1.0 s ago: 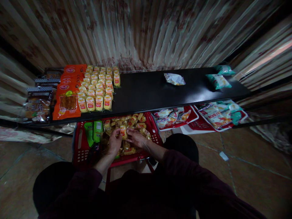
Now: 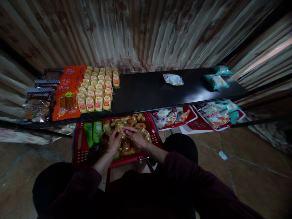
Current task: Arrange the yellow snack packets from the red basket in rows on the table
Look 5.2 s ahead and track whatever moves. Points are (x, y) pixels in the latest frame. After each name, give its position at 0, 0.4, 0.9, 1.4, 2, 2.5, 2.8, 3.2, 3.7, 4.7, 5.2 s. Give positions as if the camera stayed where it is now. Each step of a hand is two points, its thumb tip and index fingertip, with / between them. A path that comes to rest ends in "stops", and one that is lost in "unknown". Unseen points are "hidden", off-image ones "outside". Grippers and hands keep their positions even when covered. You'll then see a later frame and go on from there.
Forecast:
yellow snack packet with red label: (121, 130) (121, 132) (122, 131) (121, 131) (122, 128) (122, 127) (122, 126) (124, 122) (123, 117) (122, 112) (122, 106)
left hand: (122, 132)/(121, 129) (121, 132)/(120, 130) (122, 132)/(122, 130) (121, 133)/(120, 131) (123, 131)/(121, 128) (121, 131)/(121, 127) (121, 132)/(121, 125) (123, 128)/(121, 121) (123, 124)/(121, 116) (122, 120)/(120, 112) (121, 113)/(120, 105)
right hand: (126, 131)/(124, 128) (126, 131)/(124, 129) (127, 131)/(126, 129) (128, 131)/(126, 129) (128, 132)/(124, 127) (127, 133)/(123, 128) (125, 133)/(123, 126) (126, 128)/(123, 123) (128, 121)/(123, 118) (126, 115)/(125, 111) (125, 108)/(123, 103)

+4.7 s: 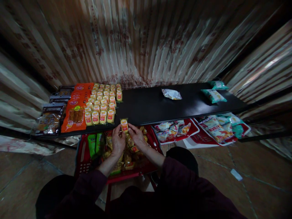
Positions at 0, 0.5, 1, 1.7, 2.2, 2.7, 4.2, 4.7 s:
yellow snack packet with red label: (124, 125) (124, 119) (123, 111) (123, 108) (122, 103) (121, 99) (119, 98) (118, 99)
left hand: (123, 132)/(122, 125) (123, 126)/(122, 118) (123, 118)/(122, 111) (121, 115)/(121, 108) (122, 107)/(123, 105) (123, 103)/(122, 100) stops
right hand: (128, 128)/(126, 124) (127, 121)/(125, 117) (126, 115)/(124, 111) (124, 112)/(123, 107) (123, 109)/(123, 104) (123, 105)/(122, 101) (124, 105)/(123, 101) (125, 93)/(123, 94)

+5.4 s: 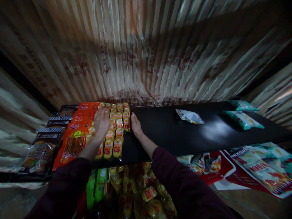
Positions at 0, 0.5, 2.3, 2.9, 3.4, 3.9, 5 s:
left hand: (107, 113)/(107, 109) (102, 113)/(101, 111) (123, 111)/(120, 106) (128, 145)/(129, 131) (134, 193)/(133, 170) (135, 212)/(136, 192) (135, 202)/(133, 185)
right hand: (133, 114)/(132, 113) (130, 113)/(129, 111) (130, 106)/(128, 105) (136, 130)/(134, 124) (135, 176)/(129, 162) (140, 201)/(136, 190) (138, 196)/(136, 179)

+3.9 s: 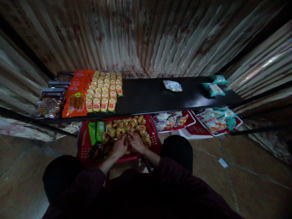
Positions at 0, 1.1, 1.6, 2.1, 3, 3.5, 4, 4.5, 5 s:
left hand: (125, 142)/(126, 134) (125, 139)/(125, 133) (123, 138)/(123, 135) (124, 137)/(123, 136) (120, 133)/(119, 129) (120, 132)/(119, 128) (121, 131)/(119, 130) (122, 133)/(120, 128) (123, 134)/(122, 129)

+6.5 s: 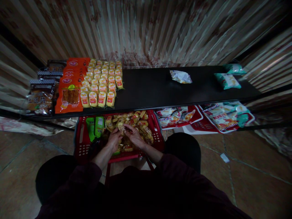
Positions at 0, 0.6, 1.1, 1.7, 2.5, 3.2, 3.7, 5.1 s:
yellow snack packet with red label: (121, 127) (123, 127) (125, 126) (125, 126) (125, 127) (125, 128) (127, 120) (123, 99)
left hand: (123, 130)/(122, 128) (123, 131)/(122, 127) (122, 132)/(123, 126) (125, 134)/(124, 126) (124, 135)/(122, 125) (125, 135)/(124, 126) (125, 128)/(125, 119) (122, 109)/(122, 100)
right hand: (124, 131)/(122, 125) (127, 131)/(124, 126) (125, 130)/(124, 125) (127, 128)/(127, 124) (128, 130)/(127, 123) (127, 134)/(126, 125) (128, 127)/(127, 118) (125, 107)/(126, 100)

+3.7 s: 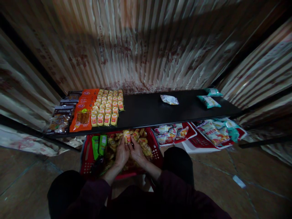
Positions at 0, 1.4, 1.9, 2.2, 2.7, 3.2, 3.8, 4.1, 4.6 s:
yellow snack packet with red label: (127, 137) (124, 119) (124, 116) (124, 114) (124, 112) (124, 111) (122, 110) stops
left hand: (126, 144)/(126, 136) (123, 127)/(123, 120) (122, 122)/(122, 117) (123, 121)/(122, 115) (124, 118)/(123, 114) stops
right hand: (128, 143)/(127, 135) (125, 125)/(126, 120) (125, 122)/(126, 117) (126, 121)/(126, 115) (125, 119)/(125, 113) stops

